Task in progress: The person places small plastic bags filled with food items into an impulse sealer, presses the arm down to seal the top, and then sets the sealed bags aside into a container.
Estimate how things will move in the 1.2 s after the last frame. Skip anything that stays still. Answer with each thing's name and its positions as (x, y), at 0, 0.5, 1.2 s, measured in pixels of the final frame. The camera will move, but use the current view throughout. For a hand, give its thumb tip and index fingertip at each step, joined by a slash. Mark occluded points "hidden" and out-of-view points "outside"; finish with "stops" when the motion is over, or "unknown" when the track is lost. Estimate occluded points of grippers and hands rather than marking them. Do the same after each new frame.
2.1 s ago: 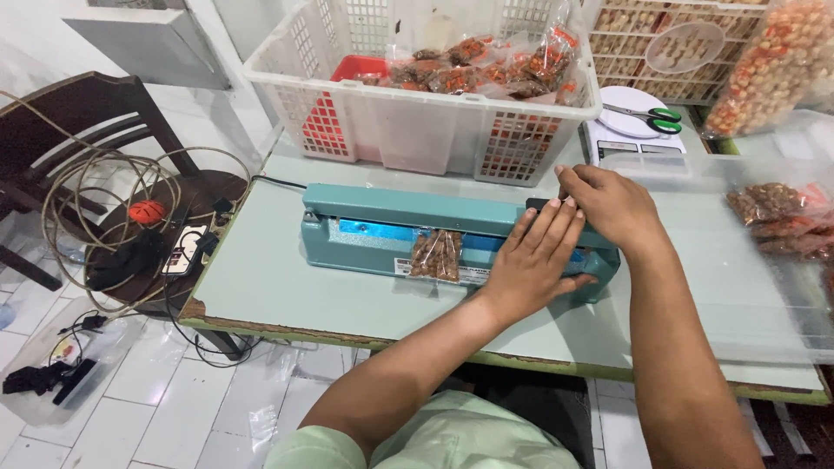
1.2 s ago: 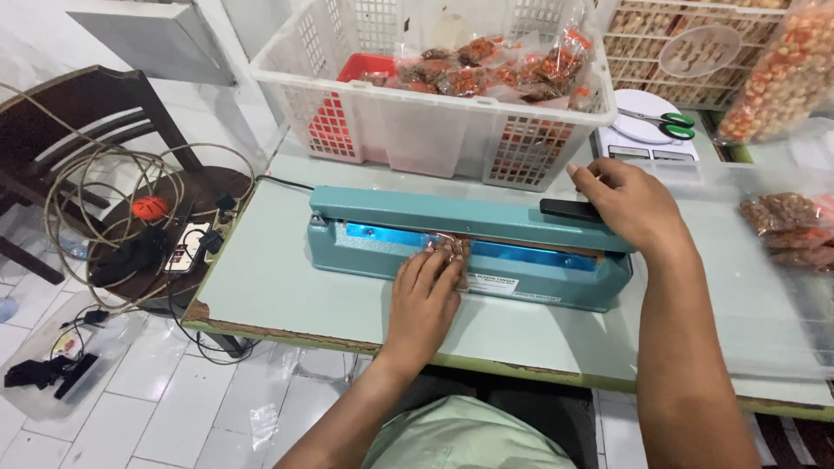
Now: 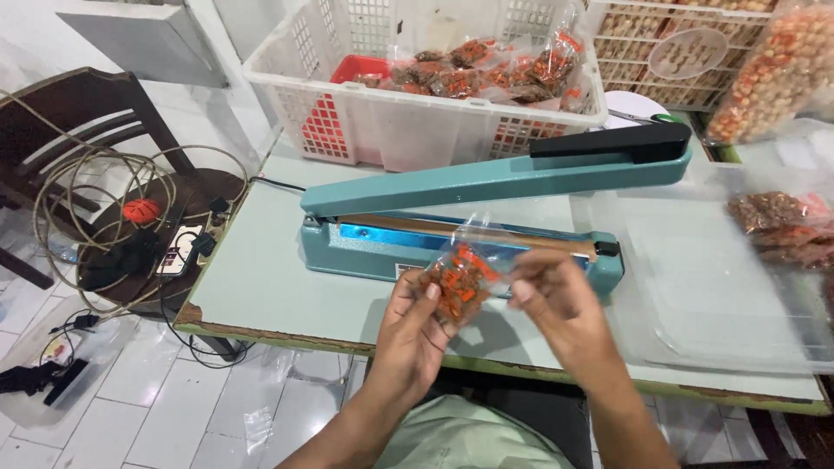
small clear bag of brown and orange food: (460, 278) (495, 324) (495, 335)
left hand: (435, 288)/(431, 282) (485, 304)/(491, 290) (484, 300)/(482, 312)
right hand: (519, 292)/(516, 266) (525, 306)/(516, 304) (526, 310)/(517, 319)

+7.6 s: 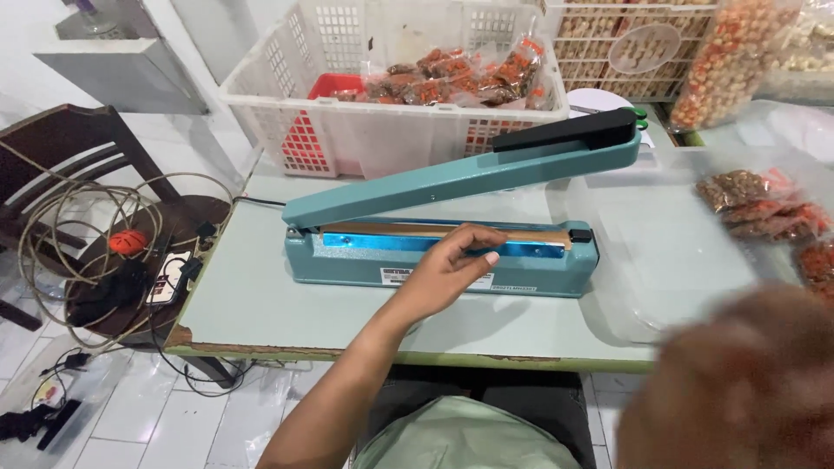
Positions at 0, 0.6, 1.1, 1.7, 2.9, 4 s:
small clear bag of brown and orange food: (817, 264) (817, 264) (817, 264) (817, 264) (829, 276) (488, 282)
left hand: (494, 259)/(505, 242) (494, 251)/(505, 237) (499, 257)/(510, 241) (496, 260)/(507, 244) (466, 267)/(475, 253) (479, 306)/(468, 279)

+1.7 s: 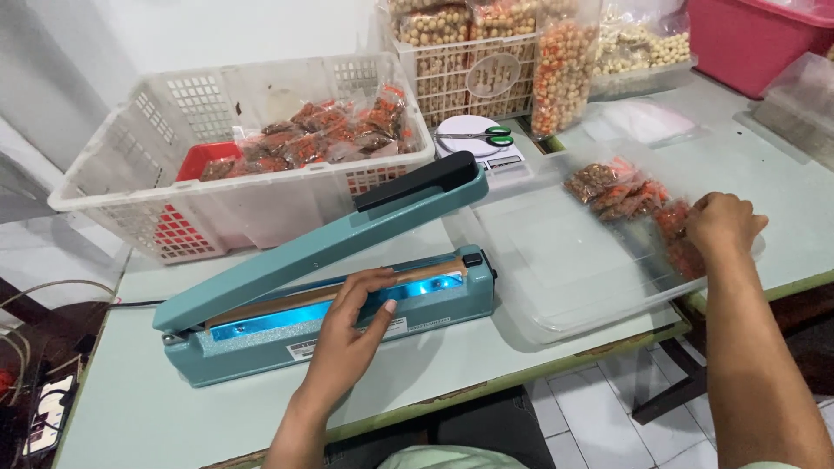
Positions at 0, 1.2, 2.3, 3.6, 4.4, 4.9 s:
small clear bag of brown and orange food: (674, 220) (672, 232) (378, 334) (363, 354) (370, 362) (369, 372)
left hand: (391, 303)/(400, 283) (368, 315)/(372, 299) (392, 350)/(376, 325) (377, 356)/(364, 343) (391, 375)/(386, 356) (389, 379)/(391, 362)
right hand: (701, 218)/(691, 219) (648, 223)/(679, 222) (399, 345)/(383, 300) (392, 360)/(393, 350) (395, 363)/(404, 380) (386, 378)/(390, 389)

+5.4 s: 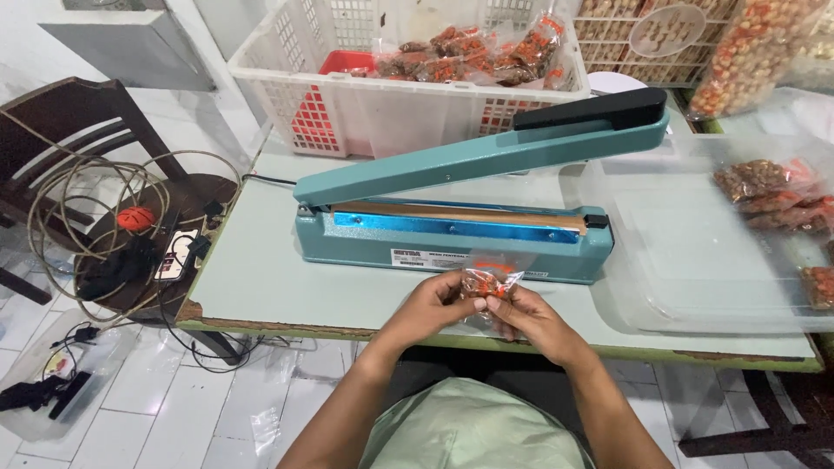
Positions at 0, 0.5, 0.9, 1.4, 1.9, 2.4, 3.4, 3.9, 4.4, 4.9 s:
small clear bag of brown and orange food: (487, 284) (486, 292) (487, 289) (484, 294) (483, 290) (486, 284) (479, 290) (460, 279) (456, 277) (450, 272)
left hand: (486, 303)/(487, 293) (487, 308)/(486, 296) (487, 300)/(482, 303) (483, 298)/(486, 296) (481, 286)/(487, 288) (478, 283)/(480, 290) (481, 286)/(483, 277) (466, 267)/(475, 257) (462, 258)/(469, 260) (451, 252)/(461, 258)
right hand: (490, 300)/(486, 314) (485, 300)/(480, 307) (491, 295)/(479, 301) (489, 301)/(476, 298) (492, 287)/(482, 301) (491, 283)/(483, 288) (485, 295)/(475, 282) (493, 284)/(480, 276) (479, 292)/(471, 295) (491, 282)/(489, 274)

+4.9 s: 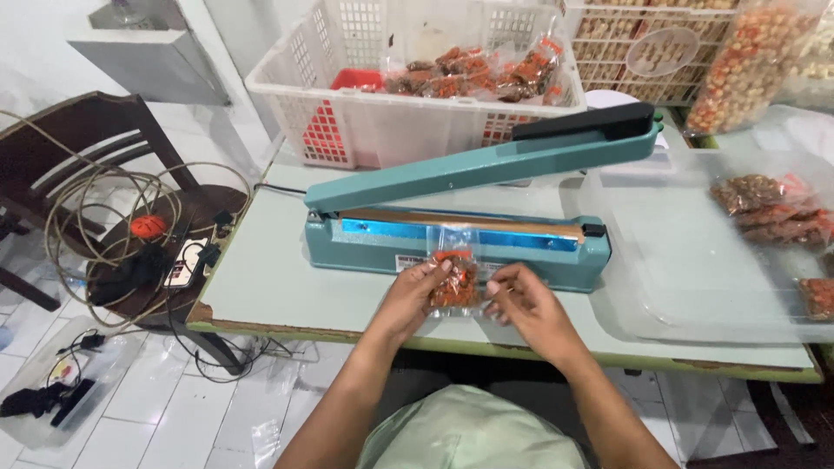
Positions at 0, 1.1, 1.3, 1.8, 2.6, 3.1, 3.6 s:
teal impulse sealer with hinged arm: (465, 199) (465, 199) (465, 199) (465, 199) (465, 199) (465, 199) (463, 216)
small clear bag of brown and orange food: (453, 278) (438, 257) (440, 253) (443, 249) (438, 242) stops
left hand: (454, 258)/(463, 264) (434, 261)/(440, 259) (433, 257)/(440, 257) (432, 252)/(438, 254) (431, 244)/(439, 248) (426, 244)/(428, 249) (421, 242)/(427, 247)
right hand: (493, 287)/(491, 281) (439, 244)/(431, 220) (437, 228)/(427, 219) (440, 218)/(442, 205) (433, 236)/(427, 217) (505, 218)/(496, 211) (548, 132)/(555, 142)

